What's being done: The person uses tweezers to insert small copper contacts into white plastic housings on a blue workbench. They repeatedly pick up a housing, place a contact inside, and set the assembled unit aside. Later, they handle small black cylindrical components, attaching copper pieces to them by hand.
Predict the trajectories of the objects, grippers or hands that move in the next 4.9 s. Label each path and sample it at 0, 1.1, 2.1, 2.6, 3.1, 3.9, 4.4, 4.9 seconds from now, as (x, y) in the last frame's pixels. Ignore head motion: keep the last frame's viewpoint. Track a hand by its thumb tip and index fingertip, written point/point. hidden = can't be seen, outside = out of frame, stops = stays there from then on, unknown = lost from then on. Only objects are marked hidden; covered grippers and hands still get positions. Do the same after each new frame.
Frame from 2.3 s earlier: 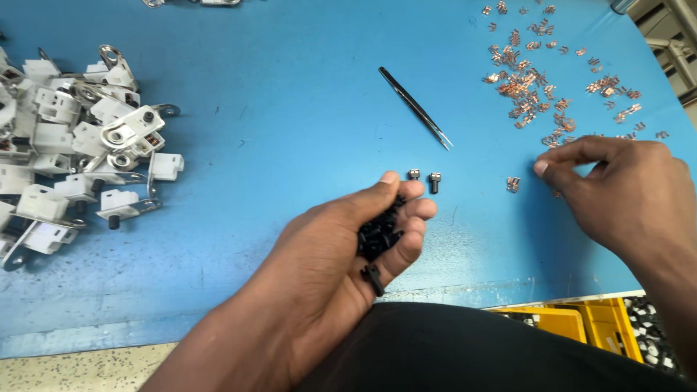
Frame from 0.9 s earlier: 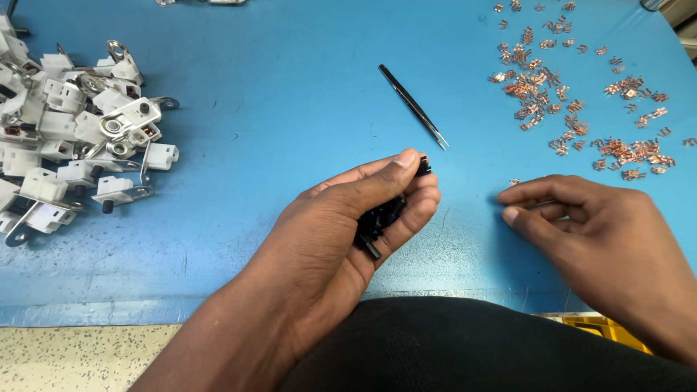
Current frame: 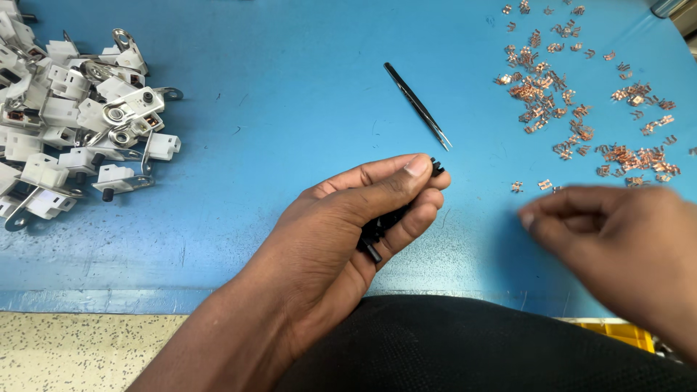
handful of black plastic plungers: (380, 229) (336, 214) (373, 223) (371, 219) (359, 221) (378, 235) (370, 241) (359, 258)
black plastic plunger: (435, 169) (451, 198) hidden hidden hidden hidden hidden (419, 198)
black plastic plunger: hidden hidden (413, 179) (425, 157) (415, 167) hidden hidden (437, 201)
small copper contact: (516, 186) hidden (432, 181) (435, 157) (418, 168) (445, 198) stops
small copper contact: (544, 184) hidden hidden hidden hidden (544, 182) (445, 186) (446, 190)
left hand: (412, 173)/(428, 178) (337, 163)/(360, 178) (402, 152)/(421, 174) (403, 151)/(429, 155) (393, 161)/(414, 171) (414, 175)/(428, 191) (418, 183)/(439, 191) (427, 236)/(439, 244)
right hand: (532, 220)/(537, 216) (469, 203)/(466, 200) (463, 164)/(439, 177) (469, 150)/(435, 163) (426, 157)/(415, 133) (545, 189)/(561, 182) (479, 188)/(463, 182) (462, 231)/(448, 237)

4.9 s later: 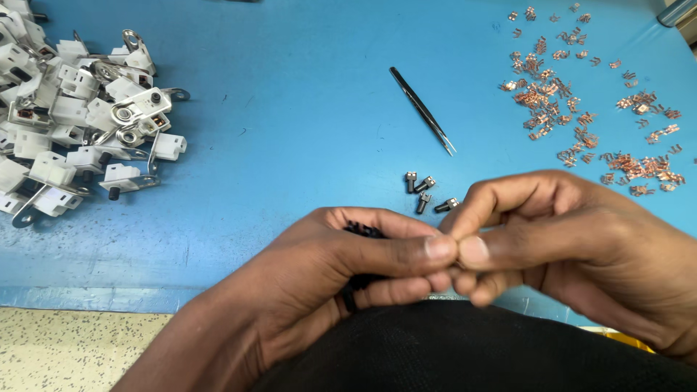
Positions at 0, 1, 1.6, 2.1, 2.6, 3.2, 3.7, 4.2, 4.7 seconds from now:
handful of black plastic plungers: (362, 261) (362, 230) (374, 237) (382, 227) (390, 221) (413, 240) (374, 228) (373, 228) (374, 219)
black plastic plunger: hidden hidden hidden (422, 173) (430, 173) (450, 192) (465, 206) stops
small copper contact: hidden hidden hidden (486, 165) (437, 172) (454, 187) (469, 200) stops
small copper contact: hidden hidden (532, 156) (532, 156) (532, 156) (532, 156) (532, 156) (481, 136) (431, 147)
left hand: (430, 242)/(442, 249) (367, 185)/(394, 198) (382, 180)/(406, 200) (417, 147)/(430, 186) (422, 142)/(435, 192) (446, 170)/(464, 218) (379, 181)/(400, 186) (400, 144)/(417, 173) (407, 135)/(427, 163)
right hand: (465, 237)/(451, 243) (550, 199)/(569, 176) (528, 196)/(538, 181) (504, 167)/(489, 166) (467, 174)/(460, 165) (481, 187)/(463, 186) (540, 159)/(542, 140) (507, 136)/(489, 131) (441, 151)/(445, 121)

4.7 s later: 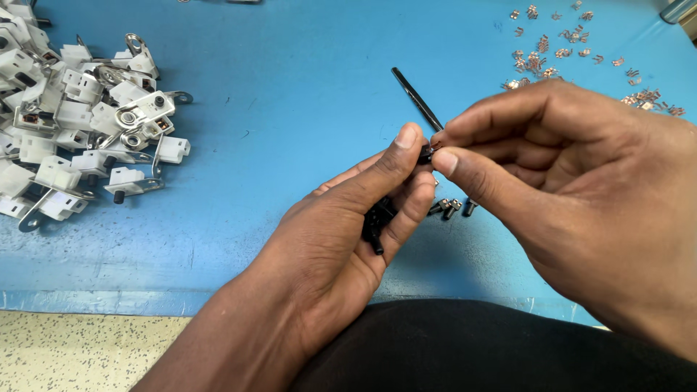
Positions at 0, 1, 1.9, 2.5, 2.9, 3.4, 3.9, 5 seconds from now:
handful of black plastic plungers: (378, 220) (349, 212) (342, 211) (375, 194) (382, 201) (380, 214) (383, 235) (357, 218)
black plastic plunger: (425, 155) (479, 199) stops
black plastic plunger: hidden hidden hidden hidden (414, 158) (427, 157) (472, 167) (470, 195)
small copper contact: (435, 148) (482, 201) (482, 201) hidden hidden hidden hidden hidden
small copper contact: hidden hidden hidden hidden (468, 144) (471, 152) (474, 165) (471, 189)
left hand: (410, 136)/(430, 164) (344, 164)/(360, 179) (321, 151)/(358, 170) (374, 141)/(405, 161) (397, 133)/(420, 148) (410, 146)/(432, 153) (446, 166)/(461, 165) (379, 156)/(397, 178)
right hand: (445, 152)/(449, 122) (581, 192)/(594, 177) (500, 188)/(507, 183) (510, 169)/(505, 174) (491, 135)/(471, 142) (502, 144)/(478, 149) (501, 149)/(475, 165) (459, 106)/(459, 91)

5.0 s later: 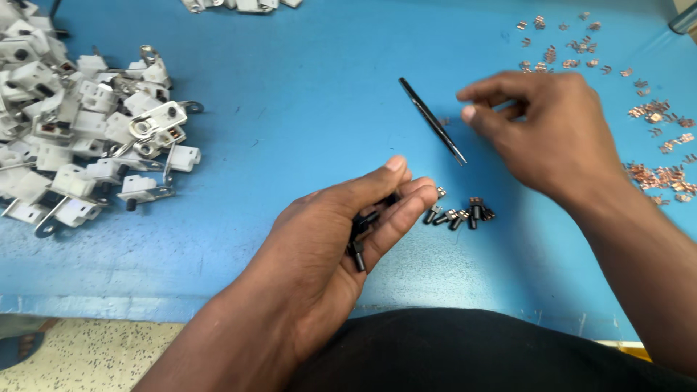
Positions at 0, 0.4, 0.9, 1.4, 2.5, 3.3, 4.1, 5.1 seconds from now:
handful of black plastic plungers: (363, 228) (355, 234) (367, 212) (375, 226) (367, 221) (350, 216) (369, 231) (375, 229)
black plastic plunger: hidden hidden hidden (407, 166) (500, 194) hidden hidden hidden
black plastic plunger: hidden hidden hidden hidden hidden hidden (405, 170) (432, 154)
small copper contact: (444, 121) (446, 141) (448, 166) (431, 159) hidden hidden hidden hidden
small copper contact: hidden hidden hidden hidden hidden hidden (556, 176) (436, 151)
left hand: (386, 167)/(404, 189) (355, 173)/(385, 189) (357, 162)/(376, 170) (392, 131)/(401, 172) (360, 140)/(376, 149) (347, 159)/(377, 178) (387, 168)/(408, 183) (409, 150)/(428, 154)
right hand: (466, 117)/(466, 102) (459, 117)/(459, 119) (461, 159)/(447, 174) (452, 151)/(432, 158) (505, 181)/(502, 183) (617, 161)/(594, 138) (554, 164)/(550, 175) (455, 134)/(433, 122)

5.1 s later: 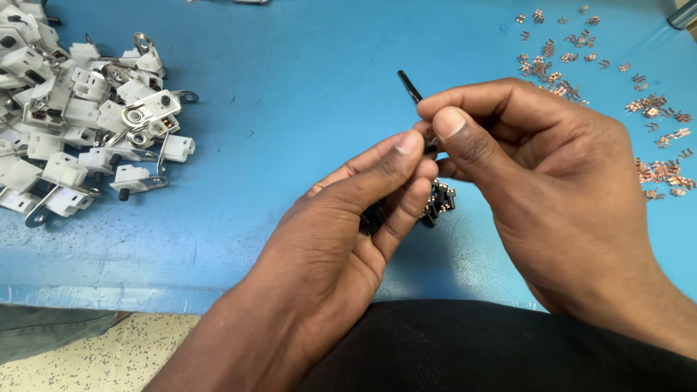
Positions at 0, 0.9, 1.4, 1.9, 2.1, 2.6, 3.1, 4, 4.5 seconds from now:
handful of black plastic plungers: (371, 220) (360, 208) (365, 211) (371, 214) (369, 208) (361, 219) (357, 221) (359, 215) hidden
black plastic plunger: (429, 144) (465, 217) stops
black plastic plunger: hidden hidden (390, 178) (394, 191) (383, 189) (391, 192) (390, 186) (381, 187) hidden
small copper contact: (432, 139) (458, 215) stops
small copper contact: (520, 164) (520, 164) (574, 164) (515, 176) (515, 176) (515, 176) (515, 176) (464, 196) hidden
left hand: (405, 140)/(425, 145) (366, 163)/(385, 168) (371, 156)/(395, 184) (385, 171)/(398, 184) (388, 147)/(403, 171) (374, 187)/(387, 181) (382, 175)/(389, 180) (370, 171)/(388, 185) (478, 165)/(481, 196)
right hand: (452, 122)/(430, 112) (540, 164)/(545, 152) (591, 166)/(581, 156) (586, 173)/(591, 137) (532, 198)/(541, 174) (547, 190)/(556, 166) (541, 166)/(553, 150) (470, 209)/(469, 194) (492, 180)/(482, 163)

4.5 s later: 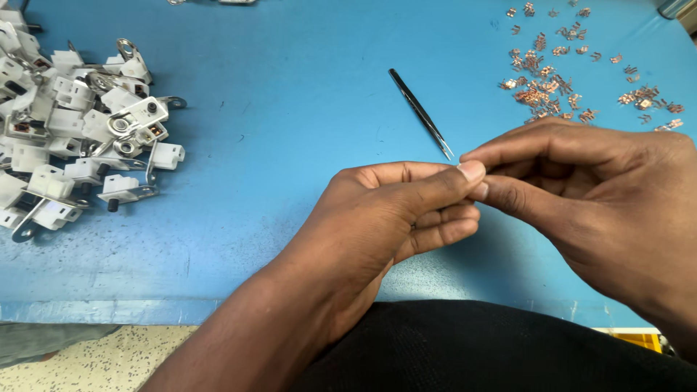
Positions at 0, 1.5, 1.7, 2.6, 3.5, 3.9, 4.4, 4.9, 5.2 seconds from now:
handful of black plastic plungers: hidden (369, 224) (370, 217) (390, 238) (383, 246) (384, 268) (368, 235) (353, 226) (353, 225)
black plastic plunger: hidden (416, 165) (418, 155) (457, 171) (458, 207) (466, 245) (436, 182) (479, 190) (483, 184)
small copper contact: hidden hidden hidden (472, 168) (468, 201) (478, 242) (439, 181) (481, 183) (484, 181)
left hand: (472, 164)/(476, 195) (405, 155)/(418, 171) (401, 151)/(412, 169) (438, 157)/(462, 172) (445, 193)/(458, 215) (448, 225)/(457, 244) (428, 176)/(447, 193) (353, 187)/(376, 186) (359, 167)/(381, 188)
right hand: (486, 178)/(476, 161) (503, 230)/(502, 214) (507, 227)/(505, 219) (500, 158)/(451, 154) (494, 205)/(474, 190) (488, 240)/(478, 226) (475, 192)/(453, 171) (488, 193)/(489, 174) (435, 256)/(435, 235)

